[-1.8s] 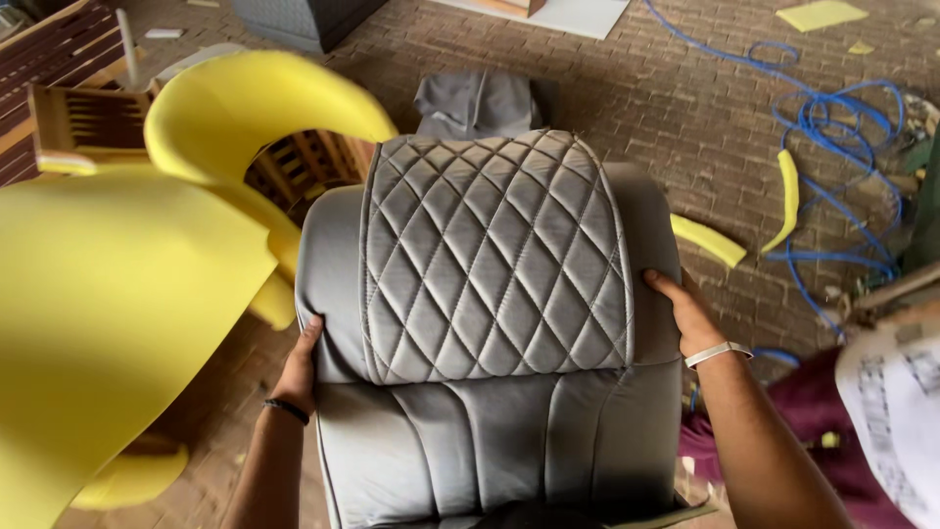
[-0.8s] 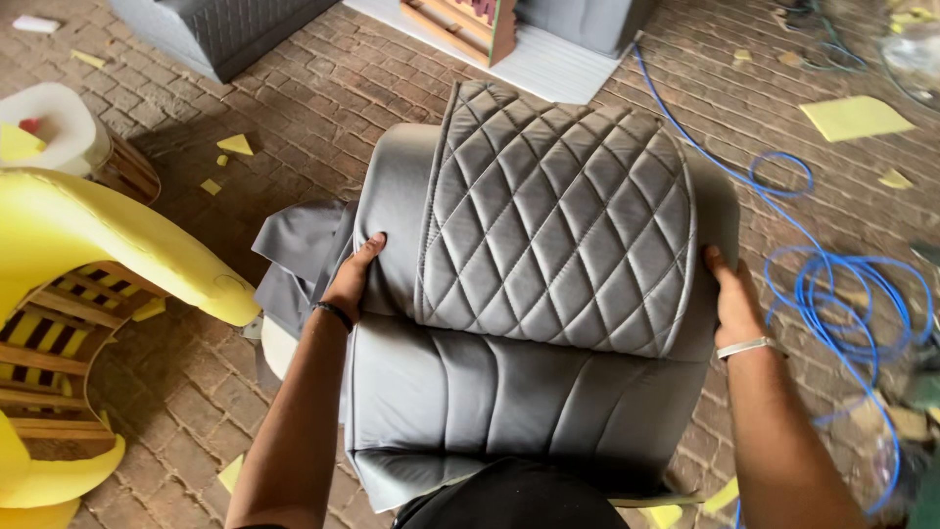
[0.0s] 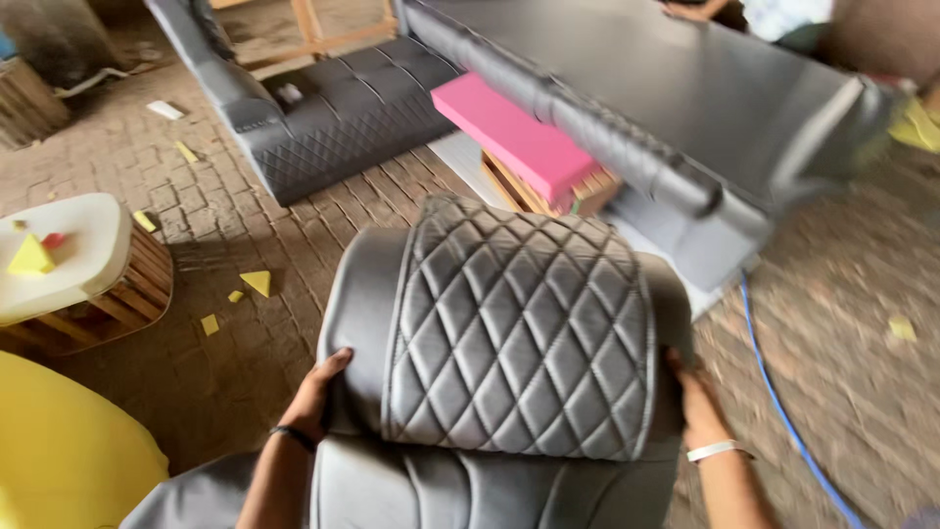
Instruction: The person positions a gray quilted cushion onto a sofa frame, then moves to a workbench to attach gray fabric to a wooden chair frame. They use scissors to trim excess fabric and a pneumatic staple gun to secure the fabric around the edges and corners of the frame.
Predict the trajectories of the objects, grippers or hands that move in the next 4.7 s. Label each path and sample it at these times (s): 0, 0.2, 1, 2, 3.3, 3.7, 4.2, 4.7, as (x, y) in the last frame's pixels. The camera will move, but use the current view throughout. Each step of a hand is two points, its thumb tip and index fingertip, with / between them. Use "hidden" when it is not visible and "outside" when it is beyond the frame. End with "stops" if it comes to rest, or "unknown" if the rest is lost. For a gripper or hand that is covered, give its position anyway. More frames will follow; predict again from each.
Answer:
gray quilted backrest cushion: (502, 389) (438, 402) (287, 379) (220, 377) (233, 308) (238, 298) (245, 303) (267, 297)
left hand: (346, 353)/(365, 359) (266, 385)/(289, 387) (99, 438)/(128, 424) (51, 419)/(77, 408) (140, 416)/(139, 413) (156, 403)/(159, 409) (168, 387)/(167, 385) (167, 372)/(165, 367)
right hand: (674, 353)/(673, 348) (601, 323)/(599, 319) (457, 329)/(468, 322) (375, 287)/(391, 268) (418, 284)/(448, 273) (413, 229)/(449, 216) (412, 250)/(449, 216) (418, 244)/(447, 243)

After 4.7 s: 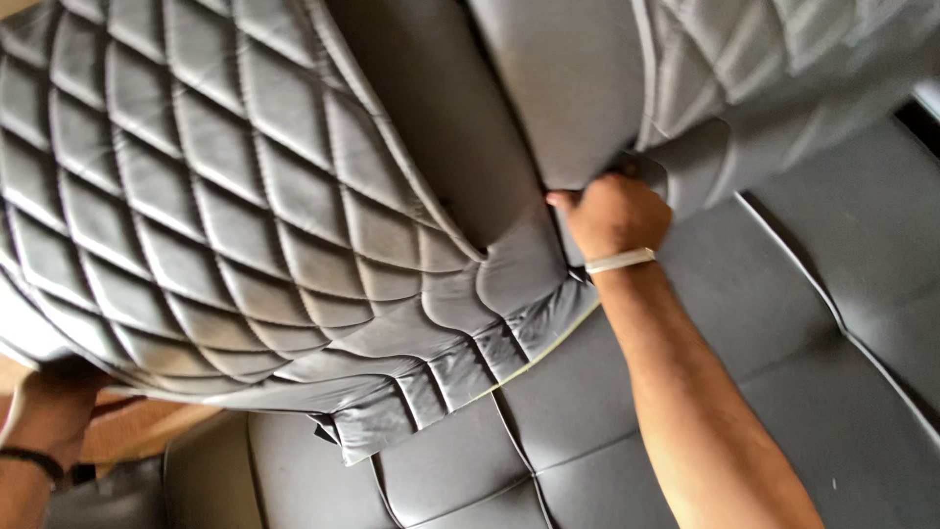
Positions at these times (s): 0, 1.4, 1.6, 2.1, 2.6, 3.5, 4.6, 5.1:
gray quilted backrest cushion: (272, 235) (200, 298) (232, 292) (222, 277) (217, 276) (201, 282) (254, 270) (223, 282)
left hand: (114, 364)/(112, 352) (66, 400)/outside (56, 406)/outside (33, 393)/outside (483, 171)/(438, 15) (472, 175)/(423, 28) (388, 105)/outside (379, 106)/outside
right hand: (546, 198)/(603, 205) (424, 152)/(447, 65) (456, 30)/outside outside outside outside (505, 273)/(538, 226) (507, 282)/(528, 248)

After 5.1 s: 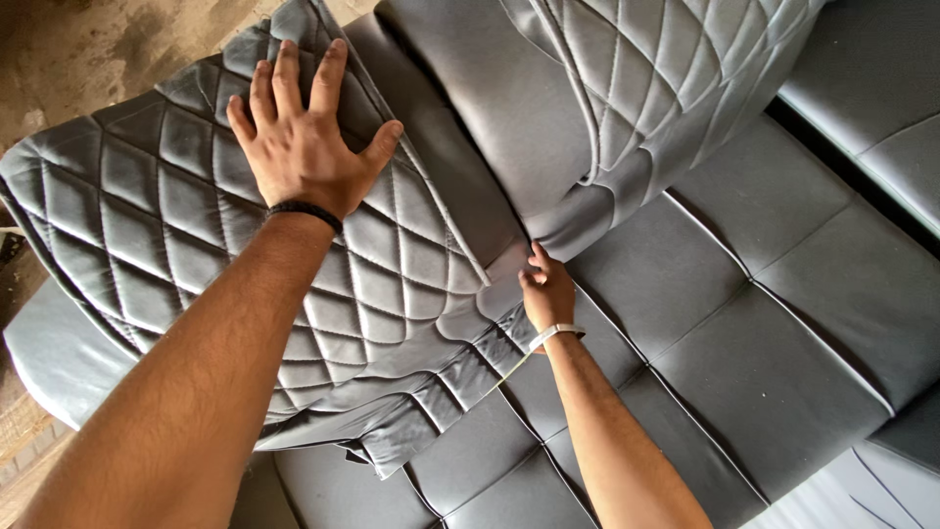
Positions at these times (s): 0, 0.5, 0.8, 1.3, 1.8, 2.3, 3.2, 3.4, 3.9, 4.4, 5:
gray quilted backrest cushion: (294, 272) (268, 291) (322, 310) (273, 387) (384, 302) (352, 392) outside outside outside outside outside
left hand: (393, 128)/(333, 38) (408, 158)/(354, 62) (287, 121)/(237, 116) (35, 395)/(46, 344) (170, 401)/(192, 348) outside outside outside outside outside outside
right hand: (517, 268)/(533, 238) (490, 271)/(505, 238) (507, 295)/(512, 259) (452, 324)/(445, 302) (319, 289)/(363, 277) (261, 387)/(305, 351) outside outside outside outside outside

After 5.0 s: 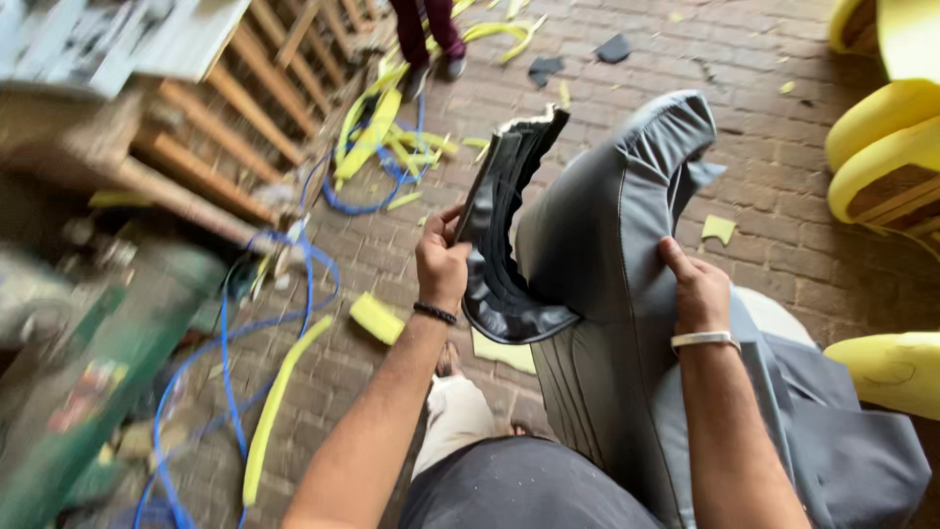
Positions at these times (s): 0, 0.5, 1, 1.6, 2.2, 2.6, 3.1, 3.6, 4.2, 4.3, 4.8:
gray quilted backrest cushion: (617, 309) (671, 264) (675, 150) outside outside outside outside outside outside outside outside
left hand: (468, 243)/(464, 210) (529, 201)/(531, 173) (562, 115)/(566, 89) outside outside outside outside outside outside outside outside
right hand: (667, 242)/(664, 258) (727, 214)/(721, 237) (722, 123)/(720, 151) outside outside outside outside outside outside outside outside

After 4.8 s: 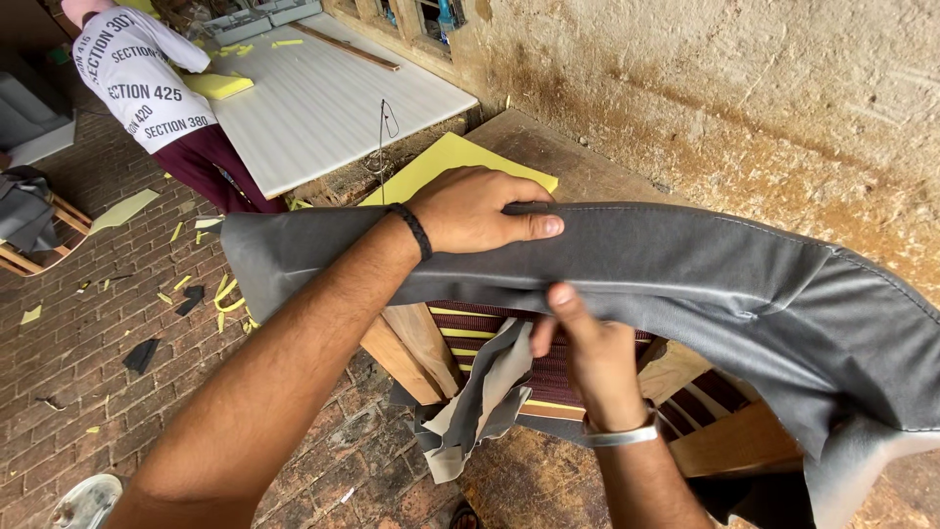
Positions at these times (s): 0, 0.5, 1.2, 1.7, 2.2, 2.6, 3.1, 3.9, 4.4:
gray quilted backrest cushion: (566, 323) (560, 329) (532, 327) (536, 317) (531, 324) (530, 312) (523, 334) (585, 335) (587, 323)
left hand: (558, 233)/(546, 209) (549, 241)/(534, 230) (526, 247)/(510, 231) (536, 147)/(525, 154) (565, 243)/(542, 234) (549, 166)/(551, 166) (610, 342)/(635, 232) (775, 331)/(820, 274) (756, 338)/(818, 217)
right hand: (554, 292)/(541, 301) (511, 359)/(505, 348) (546, 240)/(552, 234) (562, 161)/(577, 174) (548, 241)/(572, 235) (602, 146)/(609, 154) (636, 312)/(670, 242) (765, 458)/(747, 426) (763, 337)/(739, 339)

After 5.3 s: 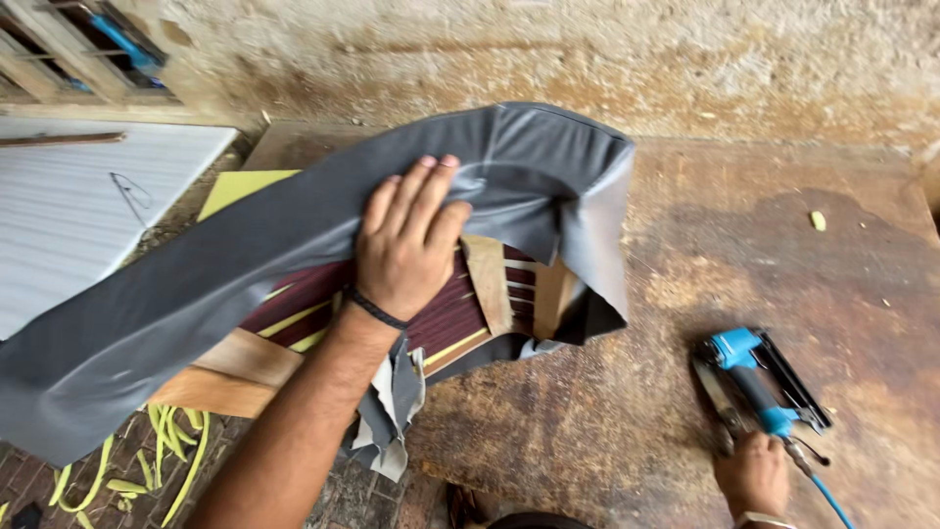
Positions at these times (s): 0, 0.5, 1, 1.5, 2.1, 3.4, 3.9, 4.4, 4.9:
gray quilted backrest cushion: (360, 279) (335, 277) (333, 281) (332, 279) (335, 278) (369, 279) (362, 278) (354, 270) (355, 264)
large metal scissors: (727, 416) (707, 424) (484, 356) (483, 336) (564, 383) (654, 421) stops
blue pneumatic staple gun: (756, 379) (756, 379) (756, 379) (756, 379) (756, 379) (735, 364) (392, 306) (388, 294) (524, 362)
left hand: (451, 207)/(455, 206) (454, 225)/(457, 223) (455, 227)/(455, 226) (455, 232)/(454, 234) (474, 240)/(476, 229) (558, 238)/(563, 232) (584, 282)/(577, 254) (551, 293)/(547, 256) (490, 299)/(503, 308)
right hand: (715, 448)/(743, 436) (683, 450)/(717, 477) (485, 435)/(503, 432) (471, 385)/(494, 404) (547, 431)/(568, 453) (712, 370)/(721, 366) (598, 345)/(592, 256) (589, 318)/(595, 259) (643, 392)/(639, 317)

